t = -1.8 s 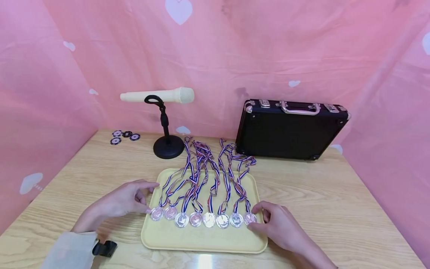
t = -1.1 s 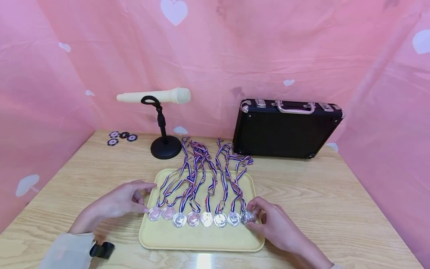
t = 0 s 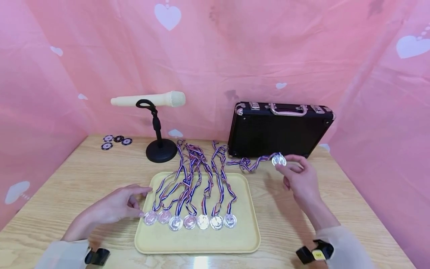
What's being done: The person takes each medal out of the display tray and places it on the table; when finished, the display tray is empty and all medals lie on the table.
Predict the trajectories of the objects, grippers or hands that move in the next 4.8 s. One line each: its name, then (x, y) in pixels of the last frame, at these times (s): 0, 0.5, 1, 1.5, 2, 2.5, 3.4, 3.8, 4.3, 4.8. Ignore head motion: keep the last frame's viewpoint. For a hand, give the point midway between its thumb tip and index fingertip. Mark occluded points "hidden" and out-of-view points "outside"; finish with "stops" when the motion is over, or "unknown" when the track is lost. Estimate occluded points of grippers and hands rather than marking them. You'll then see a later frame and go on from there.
medal with striped ribbon: (279, 161) (269, 204) (265, 200) (260, 195) stops
medal with striped ribbon: (230, 220) (230, 220) (230, 220) (230, 220) (230, 220) (231, 221) (240, 197) (271, 122) (330, 95) (298, 160)
right hand: (285, 165) (274, 204) (272, 201) (268, 197) (264, 198) (238, 224) (246, 197) (275, 124) (334, 97) (303, 169)

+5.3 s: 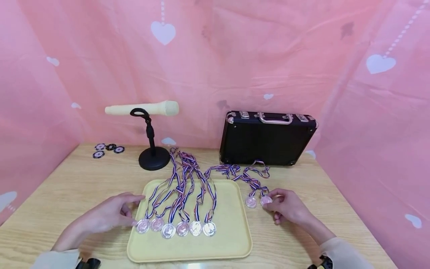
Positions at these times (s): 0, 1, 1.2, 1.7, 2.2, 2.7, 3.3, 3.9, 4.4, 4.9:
medal with striped ribbon: (210, 229) (210, 229) (210, 229) (210, 229) (210, 227) (210, 228) (218, 222) (246, 155) (308, 142) (303, 140)
right hand: (272, 204) (270, 202) (270, 202) (241, 211) (217, 229) (216, 230) (221, 225) (251, 157) (314, 144) (307, 142)

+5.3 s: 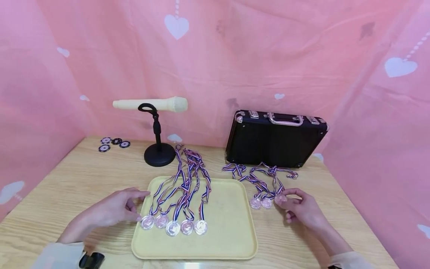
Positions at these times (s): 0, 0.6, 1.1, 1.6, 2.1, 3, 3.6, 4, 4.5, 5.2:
medal with striped ribbon: (201, 227) (201, 227) (201, 227) (201, 227) (201, 227) (208, 225) (217, 219) (224, 211) (253, 184) (358, 183)
right hand: (285, 198) (288, 202) (286, 203) (283, 200) (220, 224) (216, 227) (224, 222) (229, 213) (257, 185) (361, 183)

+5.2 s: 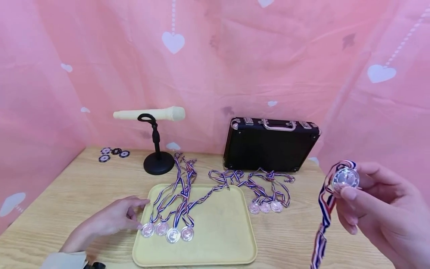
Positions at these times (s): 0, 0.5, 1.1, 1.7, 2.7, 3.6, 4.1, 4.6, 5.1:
medal with striped ribbon: (345, 182) (342, 127) (289, 206) stops
medal with striped ribbon: (187, 234) (187, 234) (187, 234) (187, 234) (187, 234) (188, 233) (195, 230) (203, 231) (230, 198)
right hand: (349, 182) (345, 136) (296, 209) (296, 205) (298, 195) (200, 234) (202, 232) (211, 231) (238, 199)

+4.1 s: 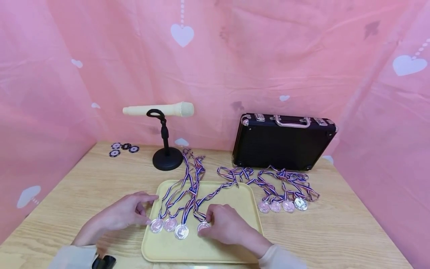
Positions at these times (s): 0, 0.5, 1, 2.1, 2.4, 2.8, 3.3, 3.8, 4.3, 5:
medal with striped ribbon: (204, 228) (211, 229) (239, 197) (310, 174) (330, 168) (309, 197) (311, 203) (311, 203) (311, 205) (312, 209)
right hand: (210, 230) (220, 230) (248, 198) unknown

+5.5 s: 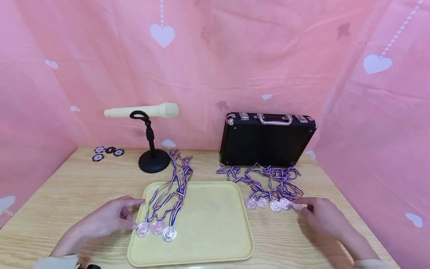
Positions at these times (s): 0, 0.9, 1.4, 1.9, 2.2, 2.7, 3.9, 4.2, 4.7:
medal with striped ribbon: (169, 234) (169, 234) (169, 234) (169, 234) (169, 234) (170, 232) (193, 211) (206, 190) (225, 154)
right hand: (304, 207) (301, 198) (296, 196) (232, 206) (192, 226) (178, 234) (199, 211) (213, 191) (230, 156)

